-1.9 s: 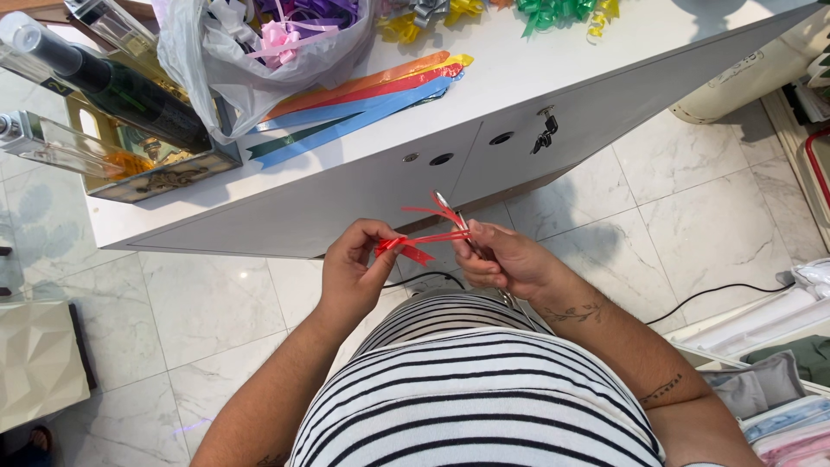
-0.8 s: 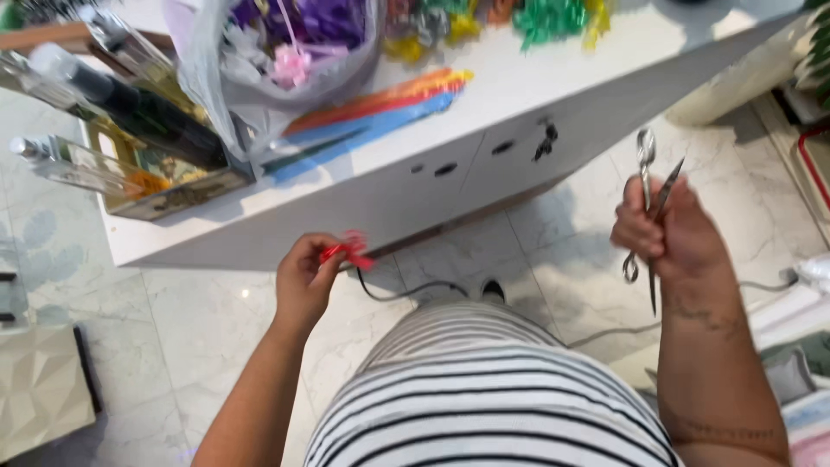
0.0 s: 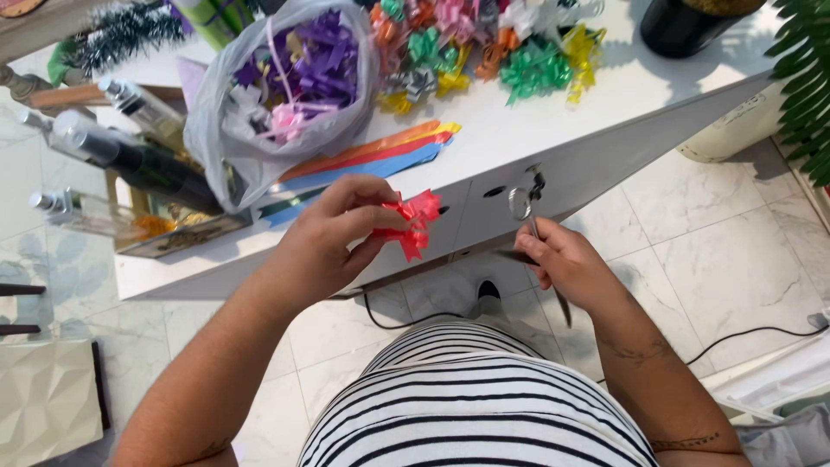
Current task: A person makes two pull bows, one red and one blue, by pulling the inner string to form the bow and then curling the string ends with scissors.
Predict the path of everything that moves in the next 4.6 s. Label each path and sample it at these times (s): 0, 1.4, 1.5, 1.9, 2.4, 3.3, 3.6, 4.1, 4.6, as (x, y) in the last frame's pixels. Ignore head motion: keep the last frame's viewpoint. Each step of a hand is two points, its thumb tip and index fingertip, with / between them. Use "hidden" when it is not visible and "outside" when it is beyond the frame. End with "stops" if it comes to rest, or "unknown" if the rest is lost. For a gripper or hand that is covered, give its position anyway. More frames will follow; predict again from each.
red pull bow: (414, 222) (409, 23) (409, 24) (416, 23) (426, 21) (426, 21) (426, 21) (426, 21) hidden
metal scissors: (536, 249) (509, 125) (506, 125) (515, 123) stops
light blue pull bow: (383, 165) (383, 165) (383, 165) (383, 165) (383, 165) (350, 196) (346, 196) (379, 248) (386, 289)
left hand: (384, 230)/(411, 225) (392, 44)/(414, 24) (405, 30)/(414, 24) (418, 19)/outside (414, 233)/(426, 217) (332, 211)/(352, 194) (326, 205)/(340, 192) (408, 267)/(405, 260) (378, 274)/(381, 264)
right hand: (524, 238)/(519, 249) (481, 135)/(481, 119) (476, 137)/(478, 116) (468, 148)/(465, 140) (426, 164)/(424, 162) (437, 158)/(437, 155) (436, 154)/(432, 150) (382, 257)/(383, 228) (384, 272)/(381, 269)

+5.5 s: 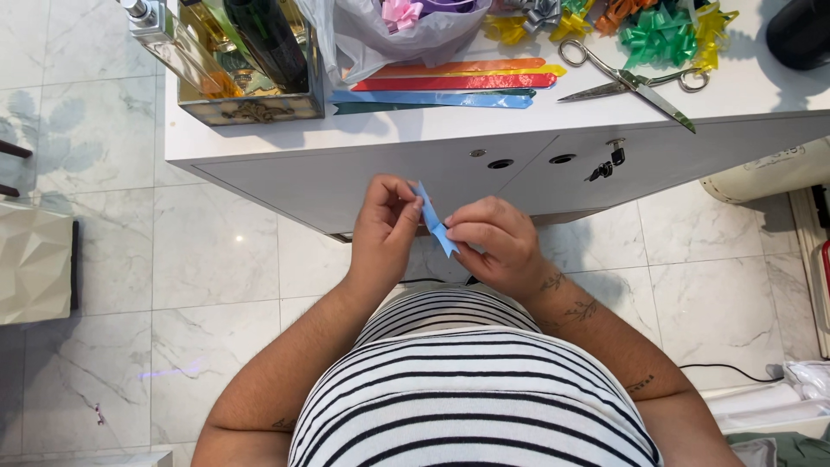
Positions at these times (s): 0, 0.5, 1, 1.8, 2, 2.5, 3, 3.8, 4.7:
light blue pull bow: (434, 223) (440, 238) (435, 237) (438, 223) (431, 220) (436, 226) (434, 234) (426, 242) (436, 257)
left hand: (418, 200)/(412, 199) (423, 231)/(437, 234) (427, 244)/(430, 227) (436, 231)/(438, 228) (434, 235)/(430, 230) (432, 226)/(428, 223) (431, 236)/(424, 231) (421, 245)/(417, 244) (430, 248)/(428, 243)
right hand: (447, 238)/(445, 237) (447, 266)/(445, 261) (458, 245)/(448, 243) (436, 229)/(431, 224) (436, 228)/(430, 223) (447, 205)/(445, 201) (496, 154)/(491, 148) (559, 117)/(559, 117) (450, 232)/(446, 232)

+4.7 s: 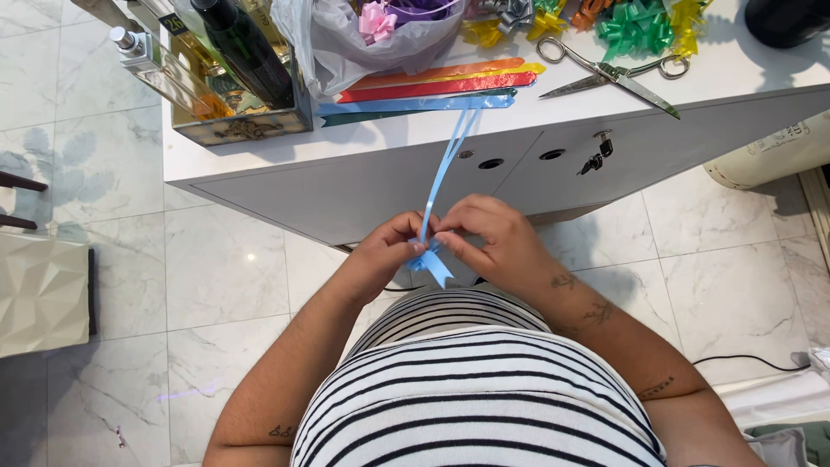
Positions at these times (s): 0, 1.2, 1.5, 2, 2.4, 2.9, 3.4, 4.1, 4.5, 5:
light blue pull bow: (427, 258) (454, 255) (452, 263) (497, 256) (562, 258) (598, 269) (576, 217) (597, 207) (617, 219) (624, 230)
left hand: (423, 250)/(421, 246) (446, 257)/(443, 254) (446, 263)/(447, 262) (500, 250)/(497, 247) (567, 255)/(561, 255) (599, 261)/(598, 260) (565, 216)/(568, 212) (586, 200)/(584, 194) (604, 210)/(609, 206) (609, 224)/(611, 217)
right hand: (440, 232)/(436, 233) (456, 233)/(463, 241) (539, 210)/(541, 193) (506, 238)/(508, 229) (575, 240)/(584, 235) (613, 247)/(619, 242) (622, 201)/(618, 194) (611, 221)/(607, 217) (634, 210)/(625, 208) (641, 207)/(629, 213)

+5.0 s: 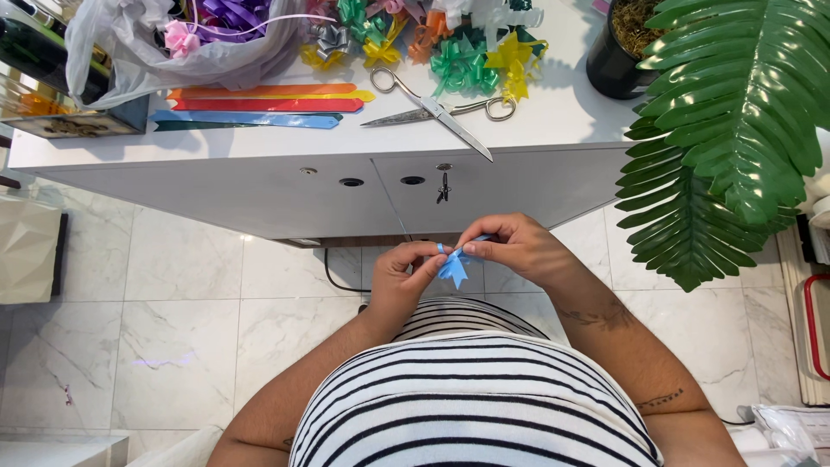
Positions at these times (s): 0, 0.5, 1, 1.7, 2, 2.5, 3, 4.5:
light blue pull bow: (453, 266) (450, 276) (449, 288) (445, 292) (443, 286) (425, 270) (416, 255) (398, 262)
left hand: (447, 258)/(449, 252) (447, 267)/(451, 260) (448, 276)/(457, 269) (442, 283)/(448, 274) (440, 277)/(444, 266) (419, 265)/(420, 252) (419, 262)/(420, 241) (423, 267)/(400, 256)
right hand: (464, 246)/(454, 250) (462, 253)/(461, 249) (449, 271)/(449, 262) (454, 272)/(451, 270) (451, 269)/(452, 263) (437, 271)/(436, 270) (426, 257)/(429, 247) (409, 277)/(401, 244)

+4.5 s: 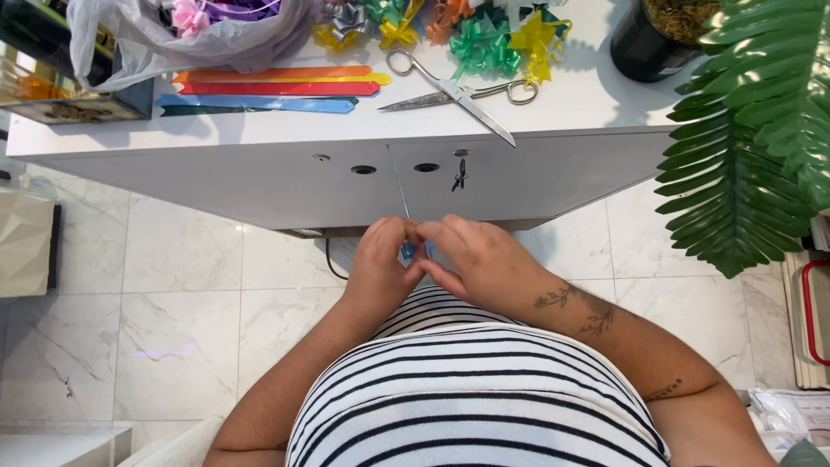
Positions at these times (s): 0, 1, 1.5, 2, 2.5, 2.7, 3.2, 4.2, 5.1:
light blue pull bow: (414, 252) (425, 254) (433, 256) (450, 257) (450, 258) (444, 255) (456, 275) (445, 276) (437, 280)
left hand: (439, 256)/(415, 245) (419, 255)/(420, 252) (434, 252)/(434, 247) (441, 253)/(436, 250) (439, 255)/(439, 252) (435, 252)/(436, 246) (447, 273)/(447, 259) (439, 265)/(438, 261) (440, 284)/(441, 272)
right hand: (427, 266)/(417, 233) (440, 252)/(436, 247) (444, 246)/(444, 242) (466, 237)/(461, 238) (476, 250)/(466, 230) (455, 254)/(441, 237) (456, 257)/(455, 258) (460, 263)/(449, 258) (458, 274)/(458, 267)

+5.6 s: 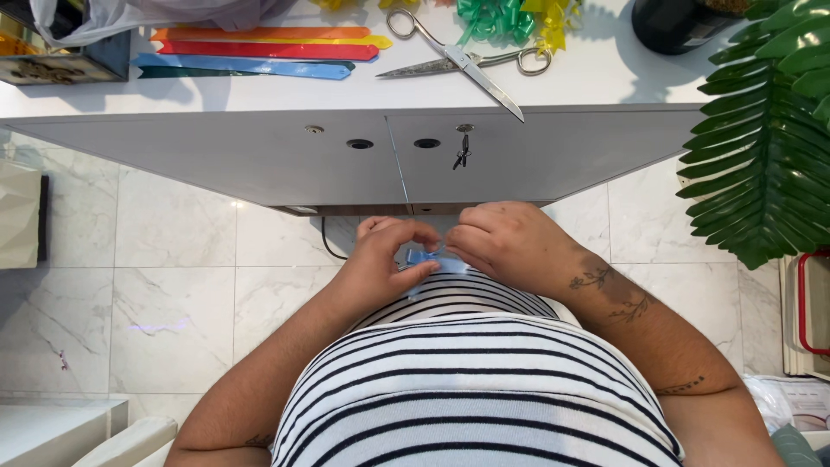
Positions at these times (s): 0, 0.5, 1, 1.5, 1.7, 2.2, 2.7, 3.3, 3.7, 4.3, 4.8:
light blue pull bow: (431, 262) (418, 243) (412, 235) (417, 233) (419, 231) (429, 241) (428, 242) (420, 251) (423, 262) (417, 271) (397, 190)
left hand: (437, 264)/(440, 244) (433, 229)/(424, 225) (407, 201)/(411, 210) (401, 201)/(408, 209) (402, 200)/(410, 207) (426, 231)/(424, 203) (425, 241)/(417, 240) (418, 242)/(418, 242) (420, 254)/(419, 253) (416, 266)/(416, 266) (386, 187)/(391, 186)
right hand: (453, 247)/(456, 241) (427, 223)/(438, 211) (419, 237)/(419, 237) (433, 242)/(431, 240) (433, 243)/(432, 242) (440, 222)/(438, 219) (438, 217)/(440, 218) (528, 219)/(573, 177) (429, 243)/(424, 240) (480, 240)/(489, 255) (424, 232)/(432, 227)

